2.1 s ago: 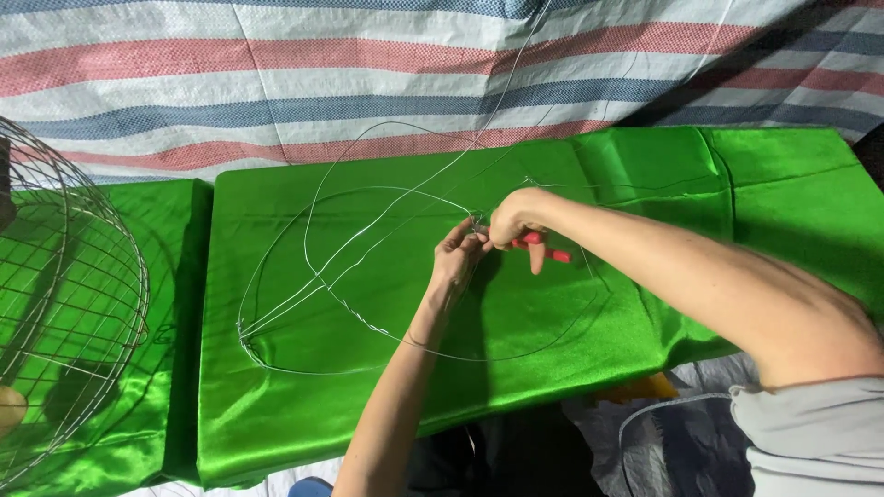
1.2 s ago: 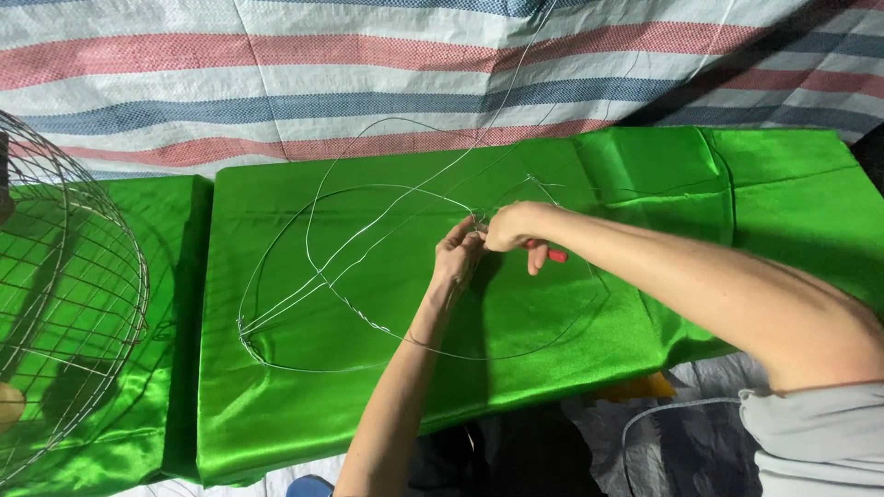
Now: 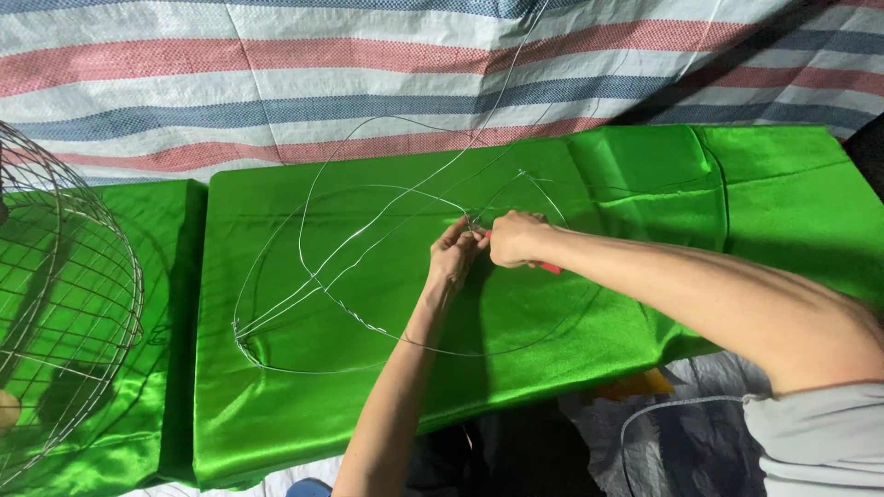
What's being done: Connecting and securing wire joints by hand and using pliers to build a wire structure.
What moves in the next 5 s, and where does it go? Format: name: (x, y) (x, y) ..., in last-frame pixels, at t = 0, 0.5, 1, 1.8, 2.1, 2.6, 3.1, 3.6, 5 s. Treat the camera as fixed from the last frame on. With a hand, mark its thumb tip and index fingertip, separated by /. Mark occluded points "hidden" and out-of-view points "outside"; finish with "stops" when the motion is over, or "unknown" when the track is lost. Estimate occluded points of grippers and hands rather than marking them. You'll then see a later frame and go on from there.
red-handled pliers: (517, 250) (550, 264) (585, 222) (686, 245) (687, 251) (721, 248) stops
left hand: (470, 235)/(466, 215) (469, 234)/(465, 219) (470, 233)/(466, 219) (456, 232)/(461, 225) (455, 234)/(461, 227) (458, 233)/(464, 226) (459, 230)/(462, 232) (459, 229)/(459, 233) (456, 220)/(458, 221)
right hand: (508, 249)/(516, 257) (521, 243)/(527, 243) (563, 233)/(570, 243) (653, 245)/(690, 240) (654, 252)/(687, 245) (541, 204)/(551, 208) (541, 189)/(539, 198) (567, 162)/(555, 172) (544, 150)/(529, 145)

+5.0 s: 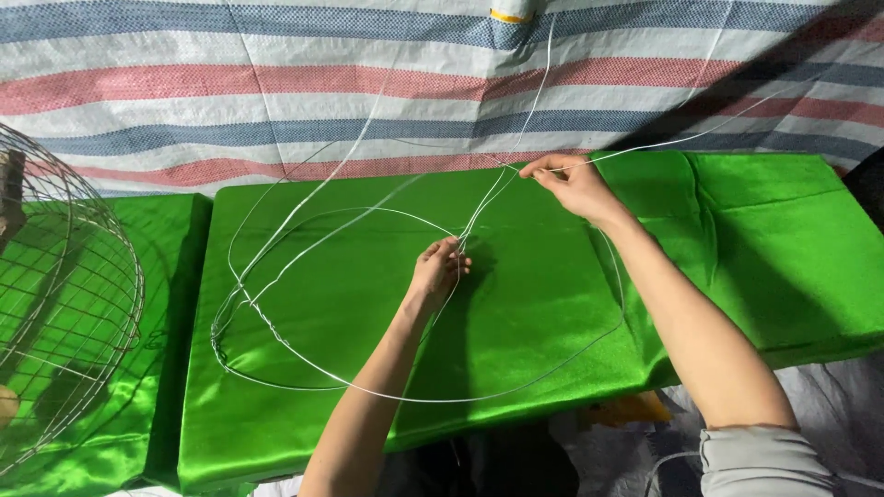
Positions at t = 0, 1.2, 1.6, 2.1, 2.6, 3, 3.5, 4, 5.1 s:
left hand: (454, 239)/(456, 240) (474, 239)/(468, 247) (478, 241)/(458, 246) (485, 240)/(459, 246) (493, 248)/(462, 249) (465, 232)/(455, 243) (471, 243)/(483, 261) (461, 244)/(472, 250) (459, 242)/(468, 245)
right hand: (536, 174)/(522, 170) (513, 202)/(514, 192) (527, 215)/(527, 209) (528, 208)/(527, 176) (530, 192)/(530, 191) (533, 196)/(517, 171) (535, 187)/(520, 164) (536, 200)/(519, 174) (524, 187)/(510, 171)

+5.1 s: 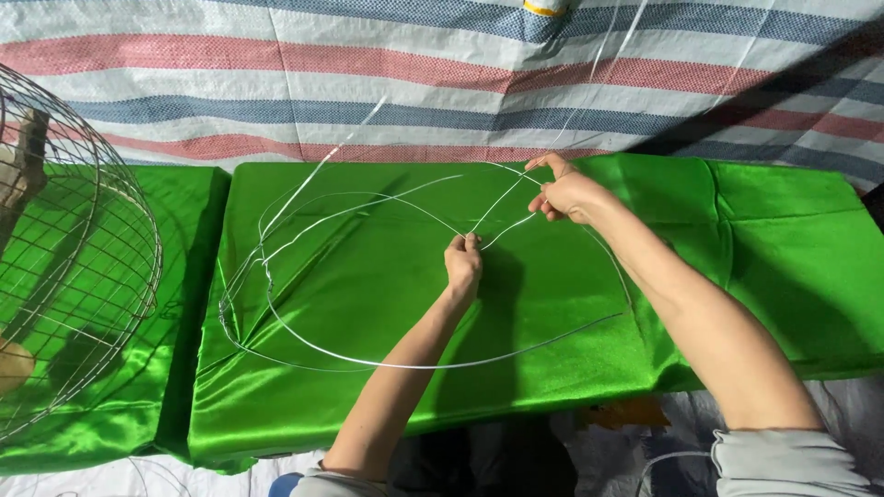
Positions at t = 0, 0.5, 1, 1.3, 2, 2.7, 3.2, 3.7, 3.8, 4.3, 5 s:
looped wire frame: (417, 255) (415, 254) (415, 258) (415, 255) (412, 263) (395, 249) (387, 248) (378, 251) stops
right hand: (546, 185)/(533, 167) (537, 183)/(527, 160) (533, 177)/(533, 166) (538, 173)/(535, 169) (538, 185)/(533, 183) (535, 168)/(526, 173) (527, 178)/(521, 170) (516, 174)/(505, 164) (517, 171)/(504, 162) (524, 168)/(505, 165) (527, 171)/(506, 168)

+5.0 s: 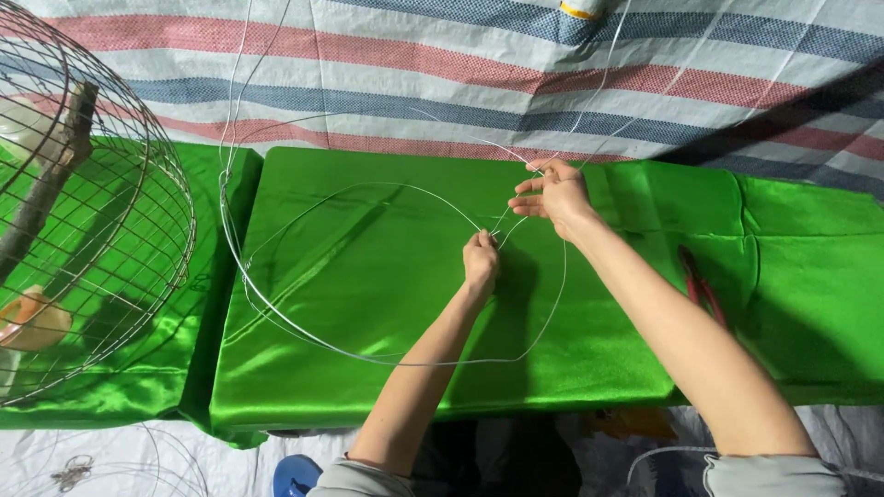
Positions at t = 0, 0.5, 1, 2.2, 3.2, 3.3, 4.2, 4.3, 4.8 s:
looped wire frame: (395, 242) (391, 242) (390, 238) (396, 232) (386, 230) (384, 229) stops
left hand: (484, 232)/(498, 245) (482, 232)/(498, 243) (468, 231)/(497, 232) (495, 240)/(493, 234) (505, 251)/(504, 238) stops
right hand: (557, 169)/(535, 165) (548, 166)/(525, 166) (545, 162)/(524, 163) (551, 161)/(530, 163) (539, 163)/(519, 167) (536, 163)/(516, 168) (512, 181)/(511, 166) (508, 183)/(511, 165) (499, 176)/(514, 165)

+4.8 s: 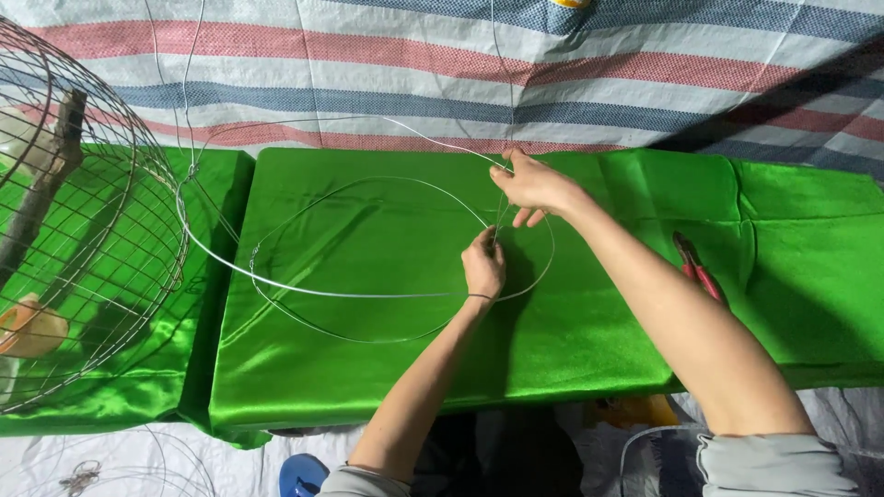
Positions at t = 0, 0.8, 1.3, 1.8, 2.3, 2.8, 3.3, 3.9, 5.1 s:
red-handled pliers: (696, 271) (696, 271) (696, 271) (705, 283) (704, 280) (713, 270) (593, 265) (541, 254) (534, 267)
looped wire frame: (373, 228) (376, 229) (365, 241) (362, 245) (368, 244) stops
right hand: (491, 172)/(507, 160) (509, 150)/(519, 153) (612, 193)/(618, 191) (684, 295)/(707, 283) (685, 305)/(703, 289) (706, 290)/(707, 282) (577, 279)/(571, 277) (537, 272)/(541, 259) (519, 272)/(531, 283)

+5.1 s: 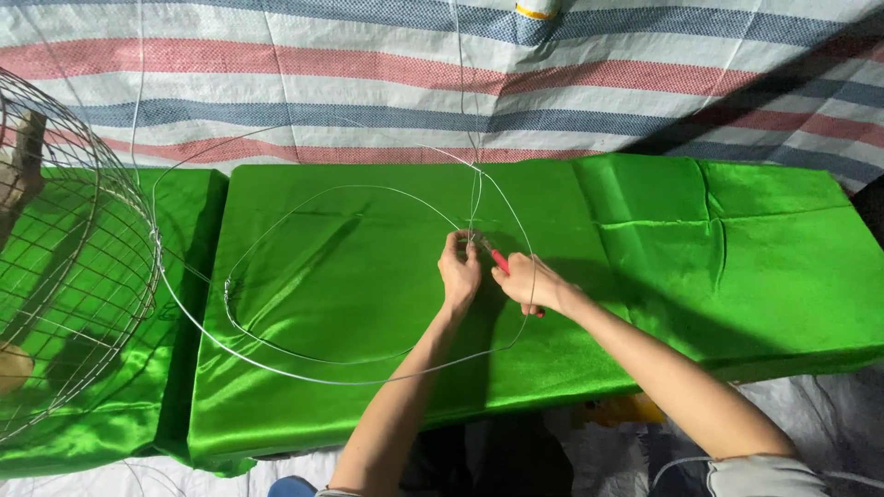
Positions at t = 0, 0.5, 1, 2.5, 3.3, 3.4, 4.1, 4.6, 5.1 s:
red-handled pliers: (507, 271) (503, 270) (501, 269) (505, 261) (506, 256) (505, 254) (507, 254) stops
left hand: (471, 244)/(473, 232) (472, 244)/(469, 223) (472, 250)/(468, 225) (475, 254)/(467, 224) (469, 256)/(466, 225) (468, 256)/(465, 225) (464, 241)/(467, 220) (461, 243)/(465, 219) (456, 242)/(459, 213)
right hand: (497, 274)/(509, 284) (492, 274)/(504, 282) (492, 268)/(504, 277) (499, 254)/(501, 274) (504, 249)/(503, 268) (502, 247)/(502, 266) (507, 255)/(508, 264) (524, 270)/(523, 266) (517, 270)/(511, 246)

